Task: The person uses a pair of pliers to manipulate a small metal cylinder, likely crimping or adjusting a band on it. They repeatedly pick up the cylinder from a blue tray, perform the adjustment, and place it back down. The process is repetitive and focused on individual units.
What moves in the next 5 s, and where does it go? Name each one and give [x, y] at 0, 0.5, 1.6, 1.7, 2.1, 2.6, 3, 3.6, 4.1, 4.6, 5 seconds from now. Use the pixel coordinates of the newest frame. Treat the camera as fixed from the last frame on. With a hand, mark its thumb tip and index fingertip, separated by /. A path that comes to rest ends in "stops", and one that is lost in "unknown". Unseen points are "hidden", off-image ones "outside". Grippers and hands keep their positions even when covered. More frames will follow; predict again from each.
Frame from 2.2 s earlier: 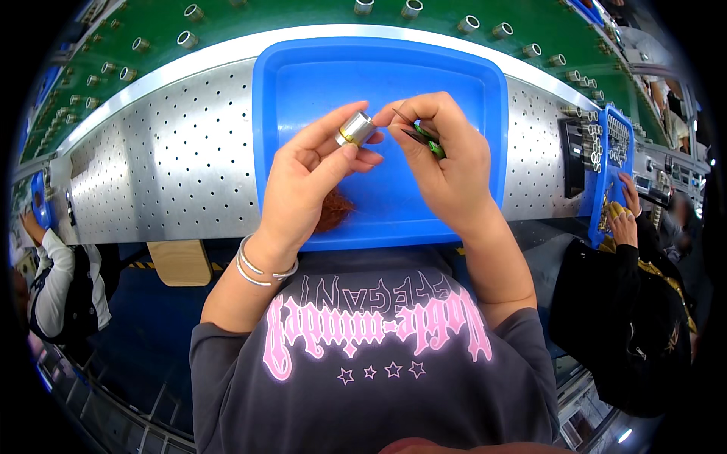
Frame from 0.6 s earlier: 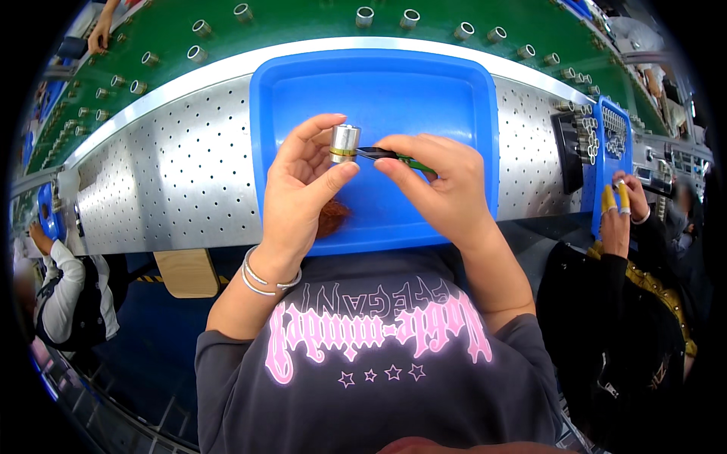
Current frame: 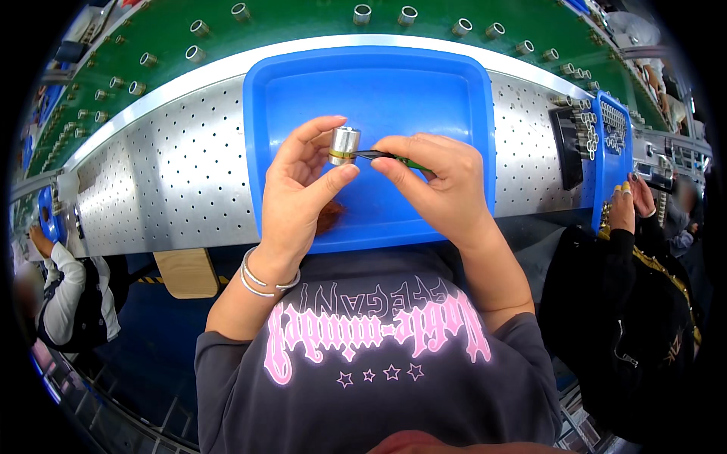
green-handled snips: [396, 159] [393, 159] [389, 163] [380, 171] [410, 171] [392, 176] [388, 181] [408, 172] [428, 179] [453, 264] [437, 266]
silver metal cylinder with yellow band: [344, 145] [374, 168] [355, 192] [364, 196] [374, 190] [345, 170] [346, 176] [339, 167] [289, 14] [363, 11] [363, 11]
left hand: [358, 171]/[341, 120] [362, 185]/[352, 137] [335, 195]/[331, 152] [339, 193]/[337, 151] [355, 197]/[351, 148] [350, 182]/[340, 139] [347, 184]/[345, 148] [348, 172]/[336, 144] [311, 16]/[295, 15] [409, 241]/[419, 220] [406, 239]/[401, 238]
right hand: [378, 164]/[386, 152] [372, 163]/[372, 149] [366, 175]/[363, 170] [357, 186]/[356, 179] [374, 175]/[366, 165] [381, 187]/[388, 167] [379, 189]/[385, 177] [387, 183]/[396, 164] [411, 184]/[419, 171] [470, 283]/[420, 203] [459, 288]/[365, 241]

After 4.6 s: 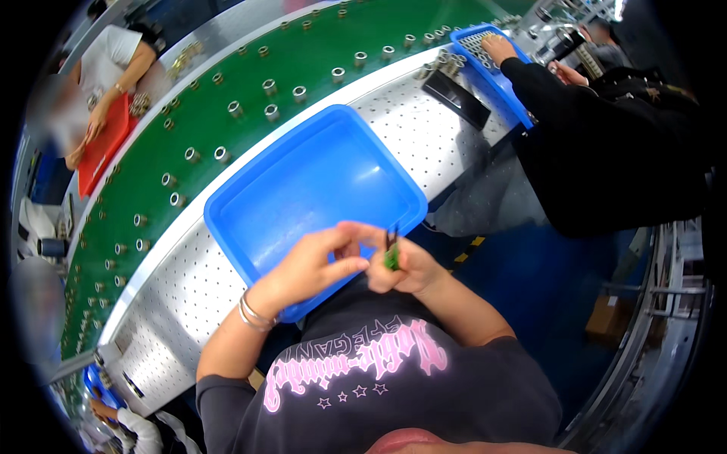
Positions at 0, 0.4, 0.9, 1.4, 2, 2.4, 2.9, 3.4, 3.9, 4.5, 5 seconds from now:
green-handled snips: [392, 251] [371, 257] [373, 240] [370, 223] [320, 261] [324, 211] [401, 120] [437, 103] [360, 126] [337, 146] [312, 168]
silver metal cylinder with yellow band: [269, 86] [269, 86] [269, 86] [269, 86] [269, 86] [269, 86] [269, 86] [269, 86] [269, 86] [297, 74] [292, 207]
left hand: [357, 258]/[357, 240] [352, 257]/[351, 260] [364, 251]/[359, 258] [359, 232]/[360, 239] [310, 258]/[303, 266] [284, 223]/[275, 205] [374, 228]/[377, 202] [374, 236]/[372, 215] [316, 248]/[308, 230] [297, 249]/[295, 236] [300, 220]/[285, 189]
right hand: [408, 254]/[345, 228] [391, 260]/[314, 271] [379, 261]/[333, 285] [371, 243]/[325, 261] [319, 287]/[283, 301] [314, 233]/[292, 221] [383, 121]/[369, 135] [422, 109]/[421, 106] [345, 136]/[344, 133] [298, 73]/[300, 71] [298, 191]/[294, 191]

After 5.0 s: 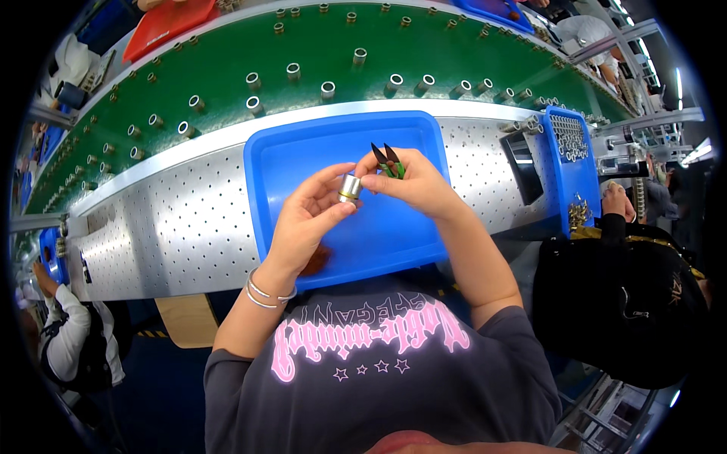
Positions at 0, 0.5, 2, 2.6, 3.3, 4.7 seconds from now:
green-handled snips: [389, 163] [384, 200] [422, 166] [413, 170] [418, 174] [478, 170]
silver metal cylinder with yellow band: [350, 188] [335, 204] [345, 203] [353, 210] [351, 206] [344, 216]
left hand: [351, 204]/[348, 166] [344, 214]/[336, 178] [341, 211]/[336, 174] [346, 216]/[345, 182] [345, 215]/[348, 187] [347, 221]/[348, 190]
right hand: [364, 177]/[358, 173] [352, 211]/[350, 199] [386, 178]/[387, 176] [383, 184]/[386, 180] [381, 191]/[382, 185] [426, 168]/[424, 149]

